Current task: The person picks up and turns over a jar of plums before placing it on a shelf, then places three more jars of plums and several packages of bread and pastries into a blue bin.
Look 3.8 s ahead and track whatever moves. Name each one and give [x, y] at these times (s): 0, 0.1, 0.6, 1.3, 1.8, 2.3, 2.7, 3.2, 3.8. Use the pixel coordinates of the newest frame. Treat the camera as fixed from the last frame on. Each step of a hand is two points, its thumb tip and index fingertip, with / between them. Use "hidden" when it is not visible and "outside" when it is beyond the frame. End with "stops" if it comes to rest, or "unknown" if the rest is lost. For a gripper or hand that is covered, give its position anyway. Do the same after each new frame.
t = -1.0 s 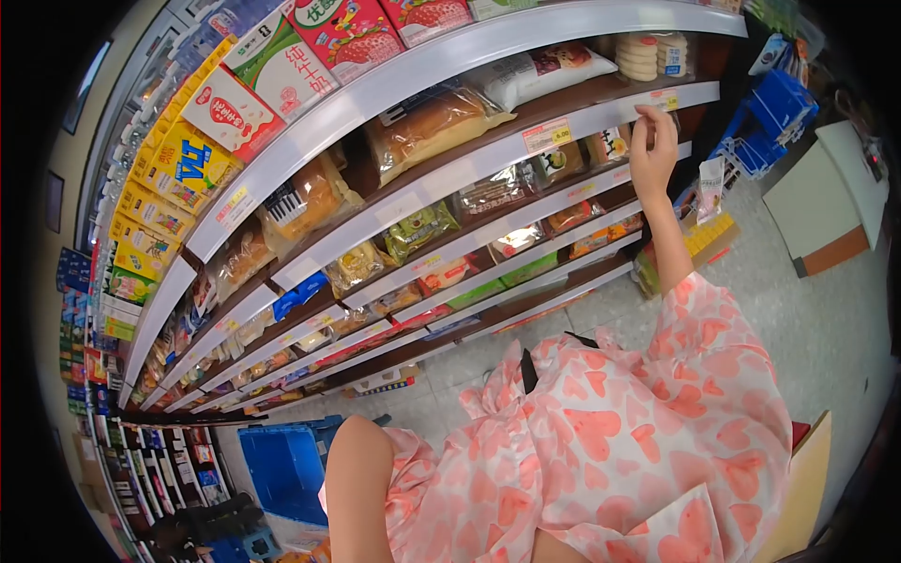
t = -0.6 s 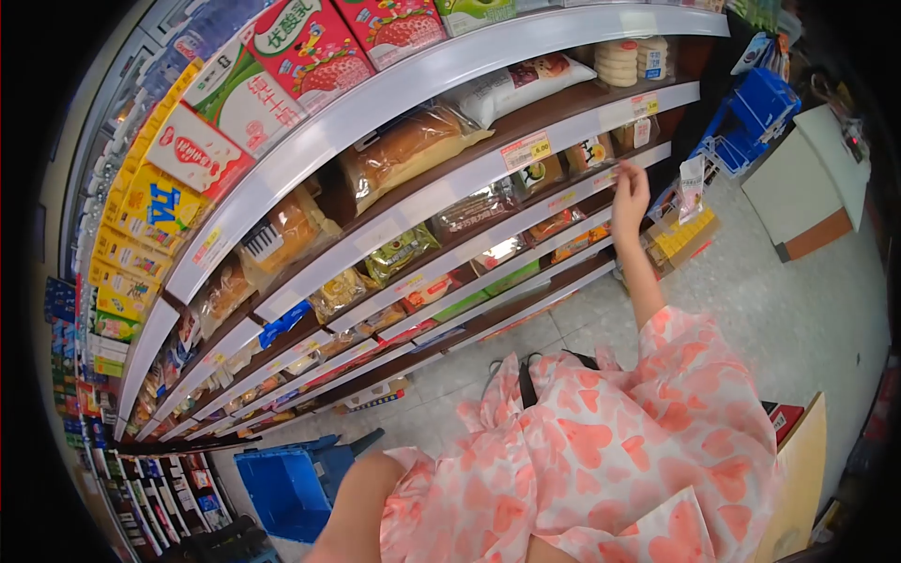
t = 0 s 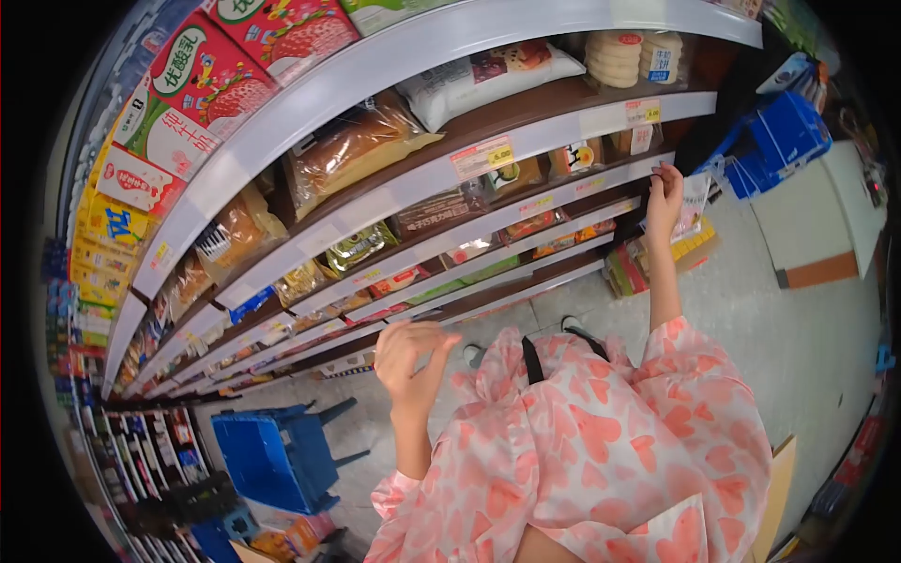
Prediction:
pastry in clear orange-red wrapper: [534, 224] [534, 224] [534, 224] [517, 228] [564, 251] [598, 347] [603, 412] [583, 461] [581, 460]
left hand: [450, 333]/[438, 338] [482, 321]/[473, 325] [534, 353]/[534, 351] [568, 380]/[565, 372] [576, 343]/[568, 332] [571, 367]/[557, 353] [572, 428]/[571, 410] [555, 486]/[551, 464] [559, 479]/[547, 461]
right hand: [655, 178]/[659, 164] [655, 158]/[661, 143] [594, 220]/[591, 208] [526, 203]/[521, 193] [576, 241]/[577, 237] [620, 332]/[610, 323] [626, 398]/[619, 383] [606, 451]/[594, 432] [606, 457]/[595, 428]

